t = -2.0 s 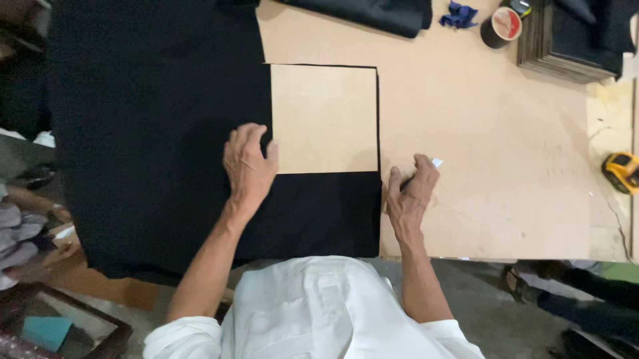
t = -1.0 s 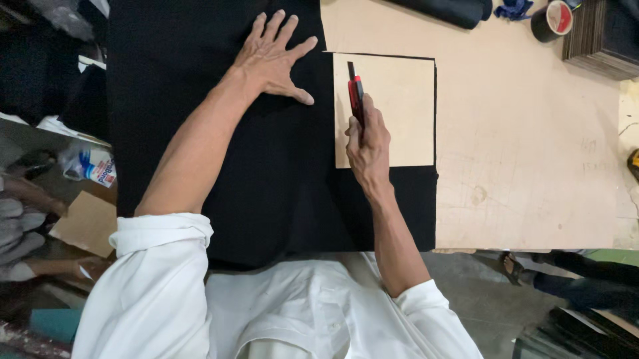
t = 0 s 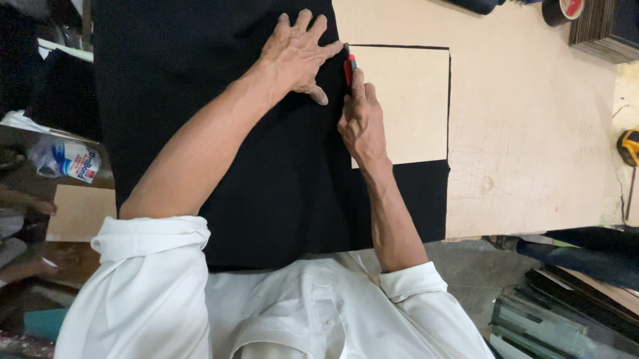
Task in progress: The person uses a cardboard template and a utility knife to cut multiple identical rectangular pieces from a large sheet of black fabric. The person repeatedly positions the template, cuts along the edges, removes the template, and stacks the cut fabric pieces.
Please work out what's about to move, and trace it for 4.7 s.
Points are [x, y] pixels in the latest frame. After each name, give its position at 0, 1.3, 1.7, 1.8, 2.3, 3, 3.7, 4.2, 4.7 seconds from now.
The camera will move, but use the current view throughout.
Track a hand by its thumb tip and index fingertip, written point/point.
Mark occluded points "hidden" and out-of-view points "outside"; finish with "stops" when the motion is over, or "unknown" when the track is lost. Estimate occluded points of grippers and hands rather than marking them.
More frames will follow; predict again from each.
red and grey utility knife: [352, 78] [353, 164] [353, 190] [353, 191] [372, 185] [376, 167] [460, 164] [508, 131] [513, 133]
right hand: [350, 100]/[359, 68] [350, 187]/[362, 159] [352, 217]/[362, 191] [352, 220]/[362, 193] [394, 214]/[377, 181] [409, 178]/[378, 161] [492, 171]/[461, 159] [502, 143]/[522, 124] [430, 119]/[436, 111]

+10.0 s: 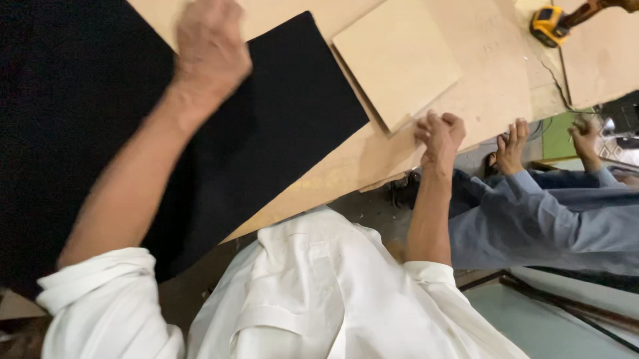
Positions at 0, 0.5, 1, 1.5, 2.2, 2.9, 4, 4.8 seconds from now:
tan cardboard template: [397, 57] [402, 54] [279, 95] [276, 92] [276, 91] [285, 91] stops
red and grey utility knife: hidden hidden [389, 52] [389, 52] [389, 52] [395, 39] [215, 88] [216, 87]
left hand: [268, 38]/[275, 28] [342, 23]/[343, 17] [239, 137]/[236, 122] [242, 146]/[238, 131] [240, 143]/[235, 127] [184, 113]/[172, 93] [228, 141]/[188, 50] [226, 144]/[186, 49]
right hand: [430, 111]/[441, 110] [406, 111]/[410, 98] [337, 99]/[339, 75] [336, 98]/[335, 77] [336, 99]/[335, 76] [395, 46]/[396, 30] [238, 109]/[227, 72] [241, 108]/[227, 72]

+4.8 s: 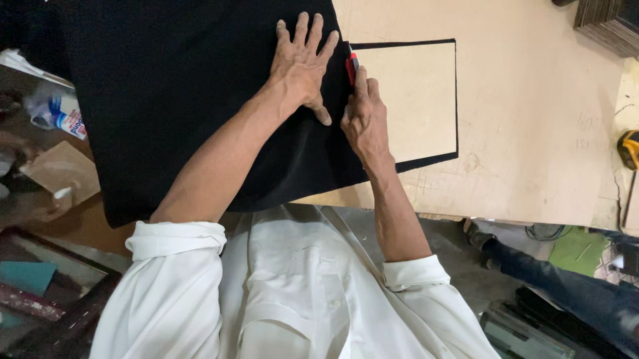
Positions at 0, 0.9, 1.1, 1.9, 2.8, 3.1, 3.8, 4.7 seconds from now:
tan cardboard template: [407, 103] [407, 103] [407, 103] [407, 103] [400, 102] [400, 101] [379, 88] [356, 109]
red and grey utility knife: [353, 76] [359, 130] [363, 159] [494, 179] [501, 170] stops
rectangular black fabric piece: hidden hidden hidden [405, 110] [405, 110] [405, 110] [423, 137] outside
right hand: [355, 101]/[363, 66] [358, 159]/[369, 122] [364, 182]/[373, 150] [480, 189]/[501, 172] [431, 126]/[449, 105] [442, 114]/[446, 102] [442, 105]/[468, 97] outside

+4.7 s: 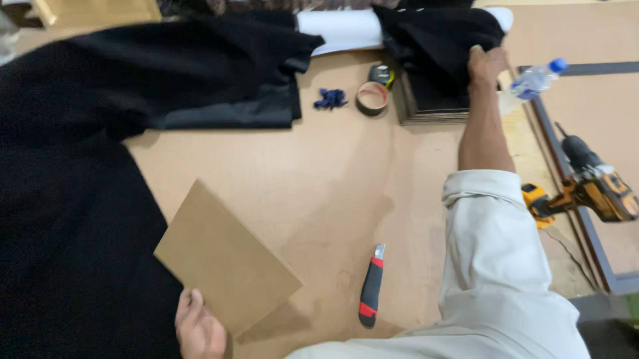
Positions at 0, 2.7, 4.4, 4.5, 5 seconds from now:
tan cardboard template: [226, 259] [334, 189] stops
large black fabric sheet: [80, 175] [51, 253] outside outside [59, 217]
left hand: [196, 294]/[202, 282] outside [126, 310]/[98, 297] [172, 253]/[147, 241] outside
right hand: [472, 35]/[495, 40] [162, 181]/[139, 182] [296, 152]/[299, 142] [298, 142]/[300, 132] [313, 144]/[308, 133]

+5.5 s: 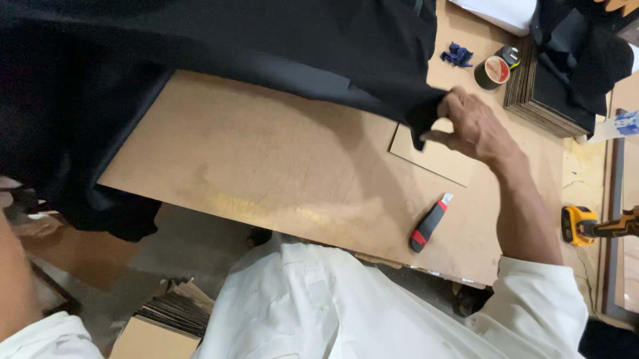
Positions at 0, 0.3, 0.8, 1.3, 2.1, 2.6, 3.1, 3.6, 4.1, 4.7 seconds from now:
tan cardboard template: [439, 148] [439, 148] [439, 148] [448, 132] [373, 165] [331, 165] stops
red and grey utility knife: [429, 224] [429, 224] [429, 224] [429, 224] [429, 224] [429, 224] [429, 224] [429, 224] [433, 227] [332, 182]
large black fabric sheet: [210, 40] [244, 114] [278, 110] stops
left hand: [54, 66]/[48, 57] [105, 168]/[93, 160] [225, 164]/[220, 140] [393, 180]/[397, 151] [334, 154]/[340, 133] [292, 165]/[292, 146] [295, 164]/[296, 148] [296, 165]/[293, 148] [265, 129]/[270, 120] [262, 148]/[278, 113]
right hand: [425, 137]/[452, 115] [417, 194]/[428, 179] [405, 187]/[416, 184] [452, 172]/[475, 172] [409, 224]/[424, 210] [369, 215]/[374, 202] [372, 218]/[379, 203] [382, 219]/[392, 207] [418, 237]/[444, 235] [332, 199]/[349, 181]

